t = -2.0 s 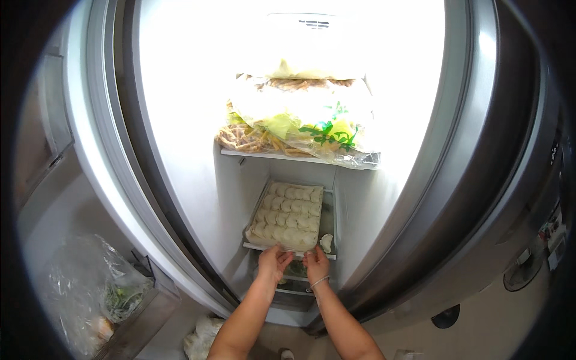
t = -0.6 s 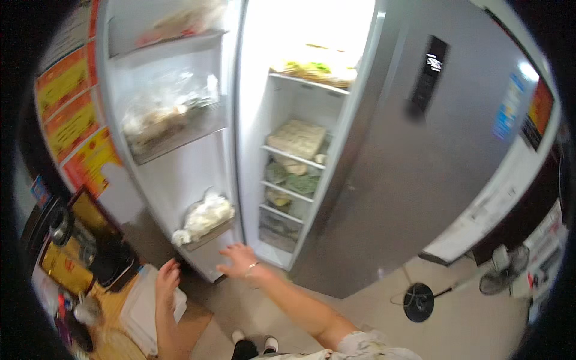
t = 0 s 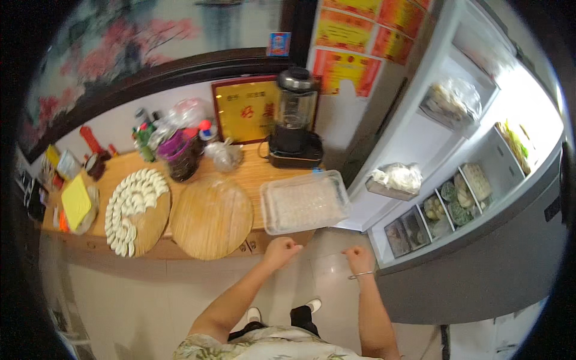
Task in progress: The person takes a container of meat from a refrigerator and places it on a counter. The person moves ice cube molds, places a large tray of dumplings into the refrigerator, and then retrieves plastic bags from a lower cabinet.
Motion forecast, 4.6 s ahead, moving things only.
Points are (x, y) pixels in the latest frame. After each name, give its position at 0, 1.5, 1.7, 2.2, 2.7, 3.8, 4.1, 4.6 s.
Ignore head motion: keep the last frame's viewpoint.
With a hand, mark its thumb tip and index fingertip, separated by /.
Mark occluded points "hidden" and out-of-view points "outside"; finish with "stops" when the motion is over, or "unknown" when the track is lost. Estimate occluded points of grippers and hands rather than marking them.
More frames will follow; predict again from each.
empty round bamboo tray: (212, 218) (177, 233) (164, 264) (174, 293) (187, 285) (214, 219) (216, 209) (234, 119)
left hand: (298, 246)/(289, 249) (157, 278)/(158, 275) (159, 286)/(158, 279) (168, 307)/(167, 302) (157, 302)/(157, 297) (165, 223)/(166, 218) (165, 212)/(168, 209) (182, 199)/(178, 190)
right hand: (344, 248)/(343, 251) (266, 239)/(260, 252) (257, 253)/(256, 265) (249, 263)/(253, 265) (235, 266)/(233, 253) (270, 210)/(267, 214) (274, 201)/(270, 202) (285, 109)/(286, 109)

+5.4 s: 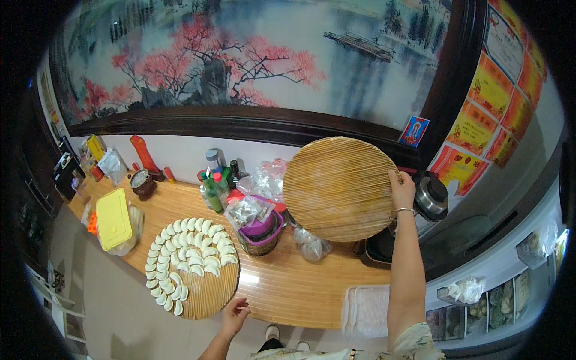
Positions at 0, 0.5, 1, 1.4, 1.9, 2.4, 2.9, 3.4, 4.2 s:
empty round bamboo tray: (341, 189) (340, 206) (338, 200) stops
clear plastic lid: (369, 310) (369, 310) (369, 310) (380, 307) (373, 306) (400, 294) (418, 292) (423, 308) (400, 295)
left hand: (248, 308)/(245, 299) (301, 193)/(298, 177) (317, 184)/(314, 173) (320, 190)/(326, 169) (330, 316)/(332, 304) (355, 314)/(351, 302) (379, 294)/(379, 284) (386, 304)/(391, 288) (365, 309)/(365, 297)
right hand: (390, 171)/(393, 176) (390, 196)/(396, 189) (408, 276)/(416, 266) (420, 318)/(424, 314) (418, 313)/(421, 311) (442, 311)/(444, 306) (454, 310)/(458, 303) (464, 311)/(466, 299) (438, 302)/(438, 299)

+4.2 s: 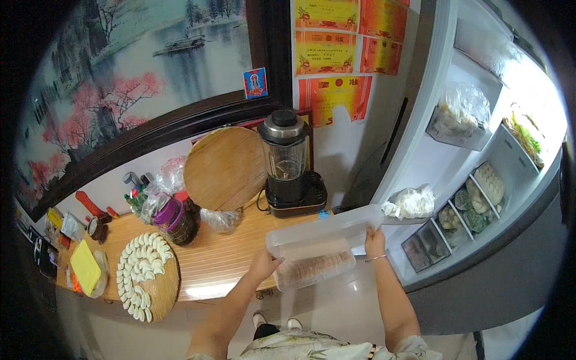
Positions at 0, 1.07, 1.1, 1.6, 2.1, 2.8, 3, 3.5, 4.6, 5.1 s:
clear plastic lid: (324, 234) (315, 244) (315, 246) (305, 258) (296, 255) (312, 254) (313, 255) (303, 256) stops
left hand: (283, 257)/(278, 245) (274, 264)/(276, 267) (275, 266)/(276, 269) (271, 280)/(270, 282) (263, 281)/(260, 279) (284, 279)/(275, 274) (285, 279)/(276, 274) (249, 314)/(246, 310) (276, 348)/(267, 340) (271, 319)/(265, 311)
right hand: (372, 228)/(372, 225) (361, 241)/(359, 242) (360, 242)/(359, 243) (349, 252)/(349, 247) (343, 249)/(342, 245) (356, 253)/(355, 249) (355, 254)/(356, 247) (343, 265)/(351, 252) (309, 326)/(308, 324) (282, 303)/(282, 297)

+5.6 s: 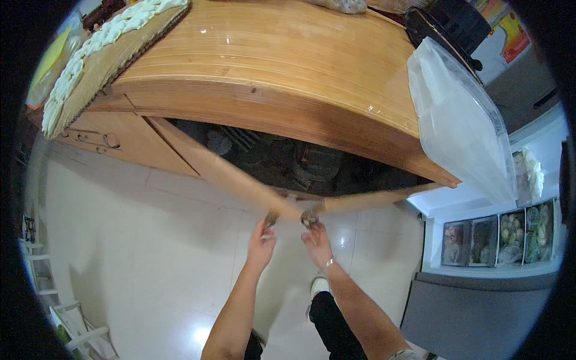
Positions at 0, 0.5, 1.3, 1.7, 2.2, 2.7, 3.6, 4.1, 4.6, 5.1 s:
wooden cabinet door: (220, 173) (179, 208) (144, 214) (138, 210) stops
wooden cabinet door: (373, 198) (376, 245) (364, 246) (379, 242) stops
striped fabric bag: (241, 138) (241, 138) (241, 138) (241, 138) (241, 138) (219, 195) (189, 319) outside hidden hidden
bundle of clear plastic bags: hidden hidden hidden hidden hidden hidden (246, 324) (236, 356) (540, 130) (506, 66)
left hand: (270, 238)/(263, 220) (208, 280)/(203, 273) (163, 272)/(157, 263) (181, 271)/(167, 266) (252, 200)/(256, 183) (251, 139)/(250, 129) outside/(185, 343) outside unknown
right hand: (301, 237)/(310, 222) (334, 284)/(340, 278) (329, 277)/(344, 270) (315, 295)/(326, 281) (302, 308)/(303, 293) (304, 304)/(304, 293) (302, 327)/(302, 327) outside/(326, 332) (551, 186)/(519, 143) (534, 129)/(518, 113)

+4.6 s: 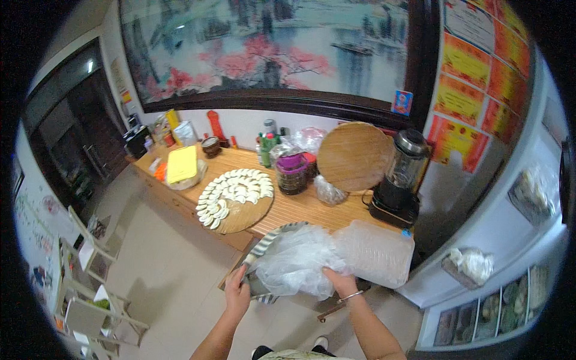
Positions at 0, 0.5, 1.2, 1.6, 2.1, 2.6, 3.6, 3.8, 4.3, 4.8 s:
wooden cabinet door: (236, 268) (236, 268) (236, 268) (236, 268) (236, 268) (236, 268) (277, 262) (283, 261) stops
striped fabric bag: (270, 256) (285, 251) (274, 294) (269, 287) (279, 272) (288, 248) hidden hidden hidden hidden
bundle of clear plastic bags: (301, 261) (363, 237) (353, 305) (327, 300) (343, 297) (346, 299) (351, 315) (363, 324) (375, 309) (381, 268)
left hand: (243, 285)/(244, 268) (254, 270)/(256, 256) (264, 311)/(263, 300) (264, 304)/(263, 297) (282, 275)/(280, 266) (278, 260)/(278, 260) (301, 275)/(297, 275) (303, 279)/(301, 280) (310, 304)/(319, 306) (314, 261)/(315, 260)
right hand: (325, 270)/(329, 262) (380, 254)/(372, 249) (345, 315)/(347, 309) (320, 309)/(316, 308) (329, 306)/(326, 303) (336, 308)/(334, 307) (356, 329)/(355, 326) (366, 336)/(364, 333) (385, 318)/(382, 313) (396, 279)/(396, 276)

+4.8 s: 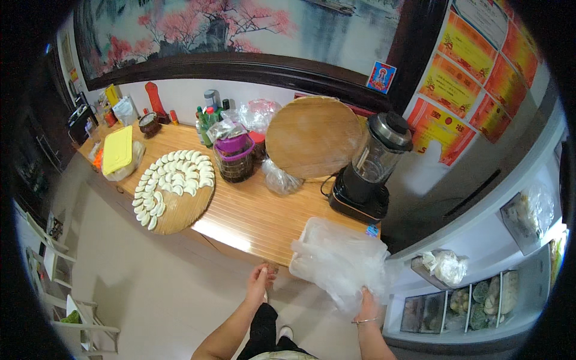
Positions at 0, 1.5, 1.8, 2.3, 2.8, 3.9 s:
bundle of clear plastic bags: (344, 265) (314, 189) (302, 213) (295, 197) stops
single clear plastic bag: hidden hidden (314, 166) (311, 160) (299, 170) (193, 280)
left hand: (266, 269)/(267, 265) (290, 204)/(291, 196) (283, 203)/(280, 196) (294, 187)/(284, 182) (257, 180)/(255, 177) (177, 295)/(176, 295)
right hand: (364, 289)/(363, 284) (326, 192)/(329, 193) (364, 180)/(362, 178) (338, 195)/(339, 190) (336, 194)/(337, 202) (215, 276)/(218, 282)

